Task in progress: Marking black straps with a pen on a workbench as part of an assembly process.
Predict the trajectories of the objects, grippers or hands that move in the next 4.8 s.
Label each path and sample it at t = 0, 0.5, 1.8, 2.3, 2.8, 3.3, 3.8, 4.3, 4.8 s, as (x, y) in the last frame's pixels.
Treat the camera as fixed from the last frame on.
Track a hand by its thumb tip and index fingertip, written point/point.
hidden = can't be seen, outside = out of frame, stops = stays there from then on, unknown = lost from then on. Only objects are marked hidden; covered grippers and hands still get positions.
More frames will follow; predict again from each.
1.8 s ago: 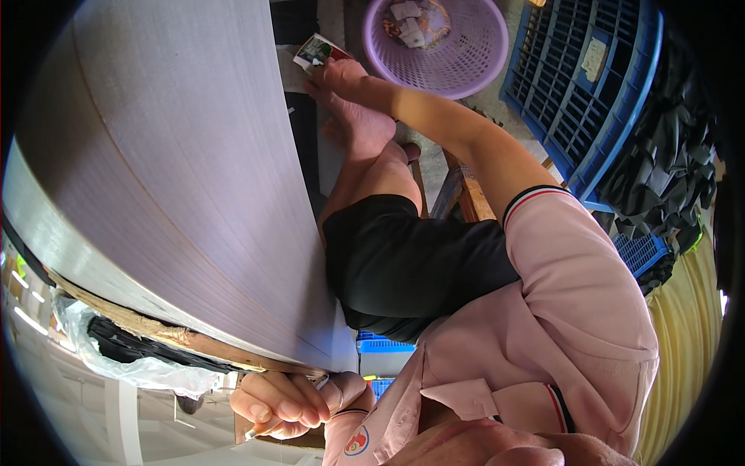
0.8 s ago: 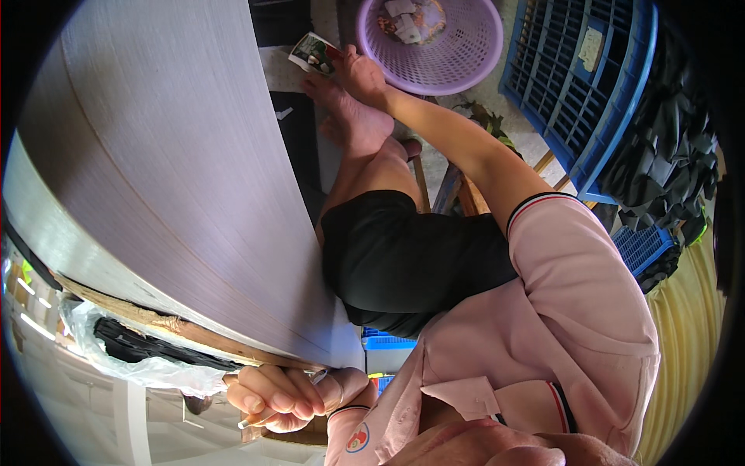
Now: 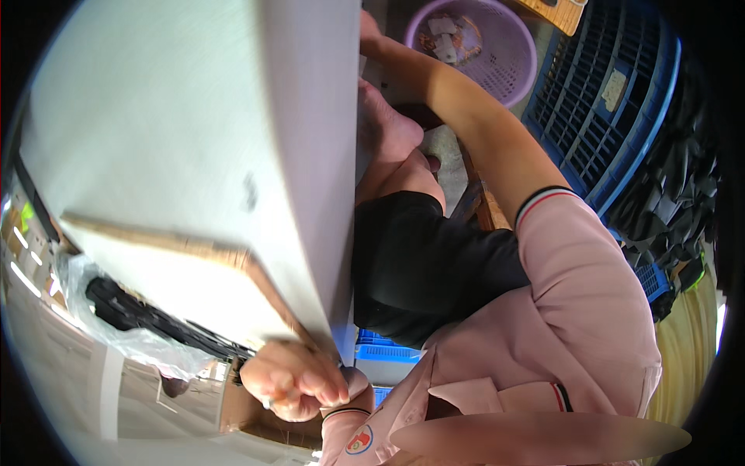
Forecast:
white marking pencil in pen barrel: (286, 397) (372, 397) (247, 317) (212, 329) (297, 382) (329, 395) (349, 371) (366, 406) (379, 406)
black zipper strap: hidden (272, 428) (280, 379) (248, 387) (270, 436) (270, 436) (270, 436) (270, 436) hidden
black zipper strap: hidden hidden hidden hidden (284, 359) (310, 356) (310, 369) stops
left hand: (274, 397)/(272, 377) (340, 405)/(330, 363) (337, 352)/(304, 356) (281, 353)/(262, 354) (295, 367)/(294, 372) (319, 335)/(293, 337) (334, 360)/(306, 367) (368, 395)/(342, 400) (383, 402)/(371, 404)
right hand: (325, 29)/(326, 19) (470, 173)/(467, 138) (243, 312)/(217, 311) (212, 330)/(189, 317) (283, 375)/(282, 358) (300, 380)/(286, 365) (329, 356)/(310, 360) (357, 404)/(327, 380) (385, 406)/(375, 405)

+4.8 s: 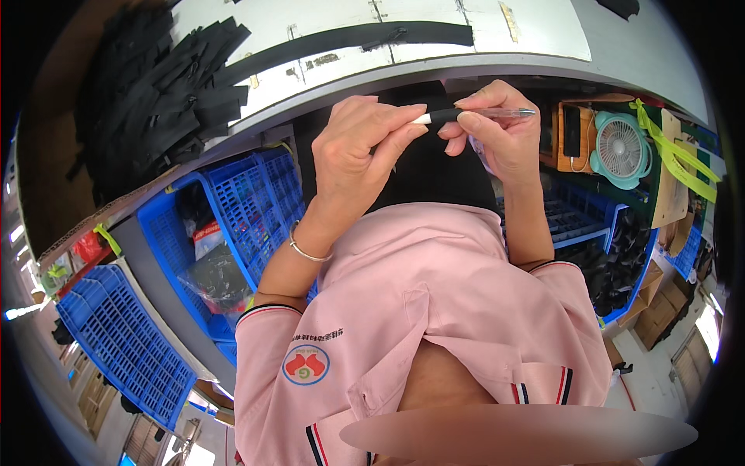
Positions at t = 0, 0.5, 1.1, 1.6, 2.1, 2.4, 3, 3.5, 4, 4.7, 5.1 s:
white marking pencil in pen barrel: (448, 115) (425, 156) (431, 234) (422, 247) (431, 239) (429, 247) (418, 247) (426, 228) (382, 137) (349, 63) (360, 77)
left hand: (421, 130)/(418, 111) (401, 173)/(398, 157) (405, 248)/(406, 235) (406, 256)/(406, 248) (409, 254)/(403, 248) (410, 258)/(404, 252) (405, 257)/(401, 252) (400, 240)/(400, 217) (372, 144)/(405, 114) (323, 79)/(380, 74) (277, 66)/(377, 44)
right hand: (461, 120)/(459, 107) (484, 164)/(472, 119) (435, 246)/(440, 231) (438, 247)/(439, 241) (443, 244)/(448, 235) (439, 253)/(443, 246) (436, 248)/(436, 245) (445, 236)/(445, 222) (394, 167)/(389, 165) (361, 134)/(351, 140) (375, 114)/(350, 142)

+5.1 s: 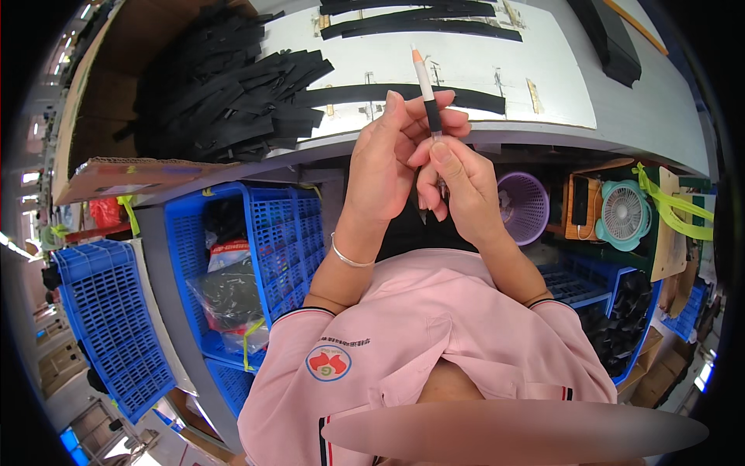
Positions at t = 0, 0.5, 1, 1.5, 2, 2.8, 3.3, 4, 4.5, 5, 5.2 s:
white marking pencil in pen barrel: (433, 116) (434, 127) (457, 141) (447, 136) (438, 127) (449, 128) (520, 115) (514, 125) (510, 120) (538, 106) (530, 101)
black zipper strap: (402, 92) (402, 92) (402, 92) (402, 92) (402, 92) (402, 92) (402, 92) (446, 98) (427, 95) (425, 90) (431, 102)
left hand: (380, 92)/(445, 97) (414, 84)/(451, 112) (439, 96)/(467, 128) (416, 86)/(453, 114) (423, 114)/(463, 132) (420, 117)/(430, 106) (410, 125)/(407, 104) (405, 141)/(397, 105) (375, 135)/(365, 103) (361, 105)/(360, 98) (361, 98)/(361, 92)
right hand: (440, 144)/(414, 166) (443, 147)/(414, 156) (456, 154)/(432, 161) (440, 145)/(428, 140) (449, 155)/(435, 159) (480, 186)/(485, 111) (504, 111)/(501, 103) (501, 118)/(501, 99) (496, 113)/(496, 94) (518, 95)/(521, 85) (513, 92)/(520, 82)

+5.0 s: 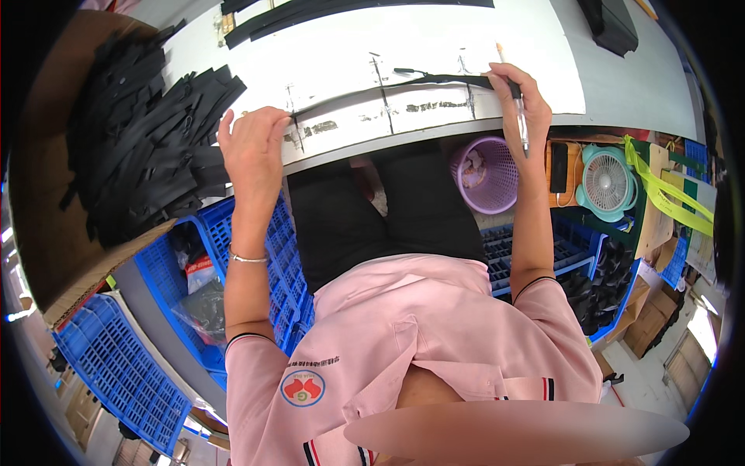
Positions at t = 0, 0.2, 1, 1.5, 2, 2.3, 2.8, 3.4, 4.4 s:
white marking pencil in pen barrel: (517, 96) (506, 87) (515, 115) (362, 80) (358, 79) (360, 93) (357, 86) stops
black zipper strap: (367, 90) (376, 103) (369, 96) (369, 93) (356, 94) stops
left hand: (288, 123)/(286, 114) (287, 115)/(285, 107) (324, 156)/(292, 122) (330, 153)/(294, 118) (333, 153)/(297, 118) unknown
right hand: (490, 80)/(495, 68) (484, 75)/(493, 63) (498, 98)/(500, 81) (332, 97)/(328, 88) (317, 92)/(322, 84) (319, 97)/(322, 88) (316, 99)/(323, 95) stops

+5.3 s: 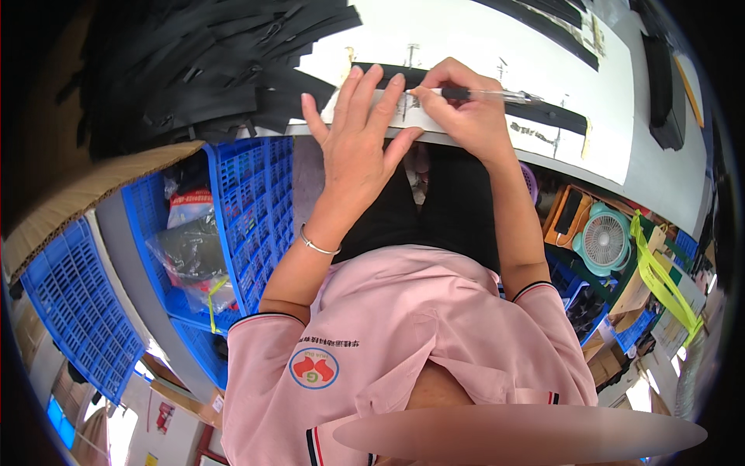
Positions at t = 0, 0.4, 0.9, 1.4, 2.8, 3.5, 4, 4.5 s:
white marking pencil in pen barrel: (466, 94) (548, 111) (541, 112) (536, 111) (547, 167) (600, 156) (584, 137) (587, 143)
left hand: (414, 133)/(400, 82) (408, 132)/(395, 82) (405, 129)/(391, 81) (481, 108)/(482, 93) (469, 103)/(470, 92) (539, 124)/(543, 120) stops
right hand: (419, 93)/(428, 91) (503, 89)/(508, 91) (506, 92)/(512, 95) (502, 92)/(510, 96) (551, 142)/(561, 130) (581, 126)/(578, 114) (562, 112)/(556, 114) (565, 119)/(556, 125)

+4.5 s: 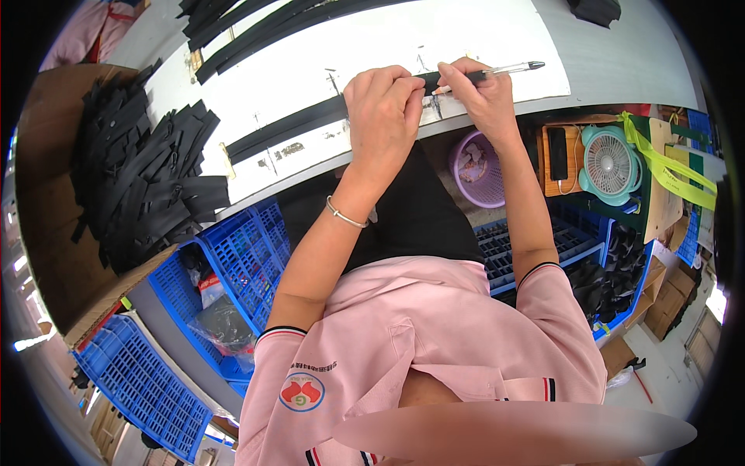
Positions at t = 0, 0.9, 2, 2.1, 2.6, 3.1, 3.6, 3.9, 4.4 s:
white marking pencil in pen barrel: (483, 76) (510, 66) (432, 138) (457, 134) (501, 116) (313, 102) (312, 103) (310, 111) (351, 99)
black zipper strap: (343, 106) (309, 55) stops
black zipper strap: hidden hidden (295, 121) (316, 114) (342, 108) (331, 108) (321, 113) (327, 113) (328, 114)
left hand: (420, 93)/(420, 85) (361, 73)/(352, 42) (384, 126)/(379, 94) (372, 137)/(360, 99) (298, 170)/(266, 143) (306, 164)/(271, 137) stops
right hand: (440, 70)/(439, 81) (479, 49)/(472, 45) (412, 121)/(405, 95) (437, 112)/(431, 84) (478, 90)/(474, 72) (277, 117)/(283, 117) (278, 120)/(284, 117) (280, 131)/(286, 128) (308, 114)/(313, 116)

